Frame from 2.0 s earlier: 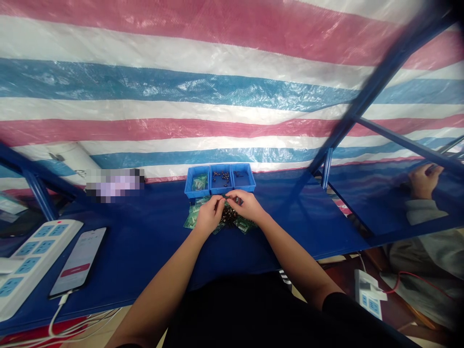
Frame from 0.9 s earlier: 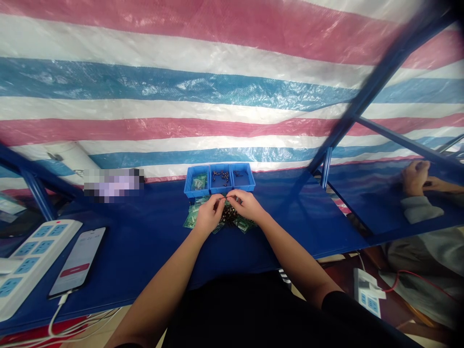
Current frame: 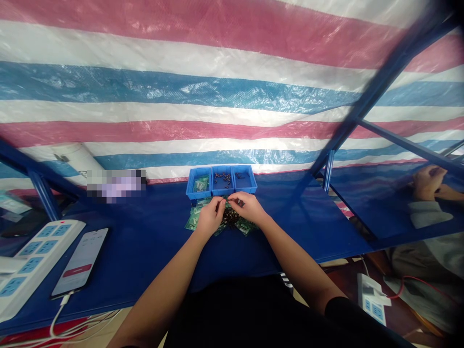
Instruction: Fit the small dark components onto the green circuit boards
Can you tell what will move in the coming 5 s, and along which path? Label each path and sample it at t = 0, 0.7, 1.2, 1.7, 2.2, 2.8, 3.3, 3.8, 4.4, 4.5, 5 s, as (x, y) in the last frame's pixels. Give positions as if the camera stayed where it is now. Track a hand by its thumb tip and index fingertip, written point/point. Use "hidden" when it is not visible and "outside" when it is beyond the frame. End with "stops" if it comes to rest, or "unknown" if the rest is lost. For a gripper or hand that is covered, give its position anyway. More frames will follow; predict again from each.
small dark component: hidden hidden hidden hidden hidden hidden hidden (245, 198) (230, 198) (229, 199) (226, 199)
right hand: (231, 203)/(227, 200) (230, 204)/(226, 200) (231, 203)/(227, 200) (232, 202)/(227, 199) (232, 202)/(227, 199) (242, 187)/(243, 178) (246, 195)/(246, 196) (246, 201)/(244, 200) (232, 199)/(232, 197) (231, 201)/(231, 199) (230, 205)/(227, 201)

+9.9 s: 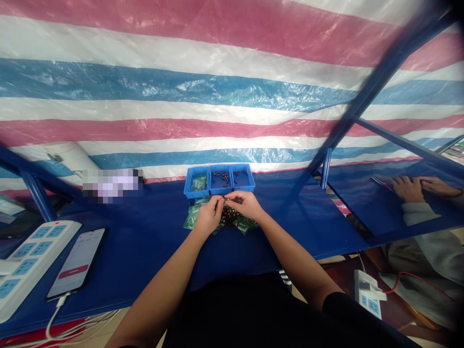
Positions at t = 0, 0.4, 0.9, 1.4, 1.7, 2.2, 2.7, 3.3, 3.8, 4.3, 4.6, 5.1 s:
small dark component: (224, 198) (225, 198) (226, 197) (226, 196) (225, 198) (225, 198) (226, 198) (238, 184) hidden hidden hidden hidden
right hand: (228, 203)/(225, 197) (228, 203)/(225, 197) (228, 201)/(225, 197) (229, 201)/(226, 197) (228, 202)/(225, 197) (228, 202)/(225, 199) (228, 201)/(225, 198) (240, 191)/(239, 186) (244, 188)/(241, 186) (241, 201)/(241, 199) (243, 199)/(241, 197) (244, 198)/(242, 198)

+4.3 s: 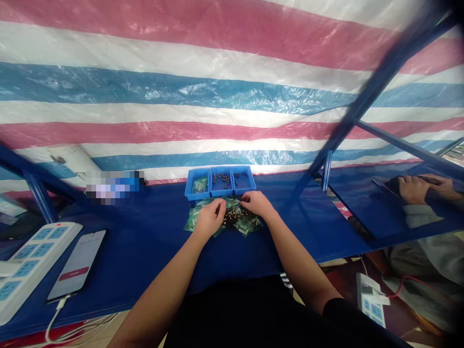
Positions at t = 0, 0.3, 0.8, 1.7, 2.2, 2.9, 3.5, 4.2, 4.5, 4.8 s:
small dark component: hidden hidden (243, 198) (229, 199) stops
right hand: (242, 202)/(242, 201) (244, 201)/(242, 198) (245, 200)/(243, 199) (233, 201)/(228, 200) stops

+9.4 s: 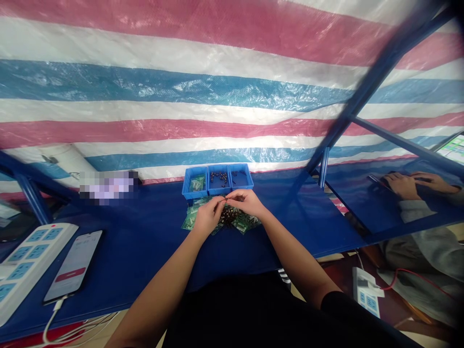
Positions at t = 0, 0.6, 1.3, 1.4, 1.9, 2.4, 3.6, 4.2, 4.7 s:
left hand: (224, 204)/(225, 200) (223, 204)/(225, 201) (223, 204)/(225, 201) (224, 204)/(223, 199) (223, 204)/(225, 201) (223, 204)/(225, 200) (224, 204)/(225, 200) (218, 201)/(221, 199) (216, 198)/(216, 198)
right hand: (229, 202)/(226, 199) (229, 203)/(226, 199) (228, 203)/(226, 199) (228, 202)/(226, 199) (228, 203)/(226, 199) (228, 202)/(226, 199) (229, 202)/(227, 198) (228, 194)/(228, 181) (231, 197)/(229, 196)

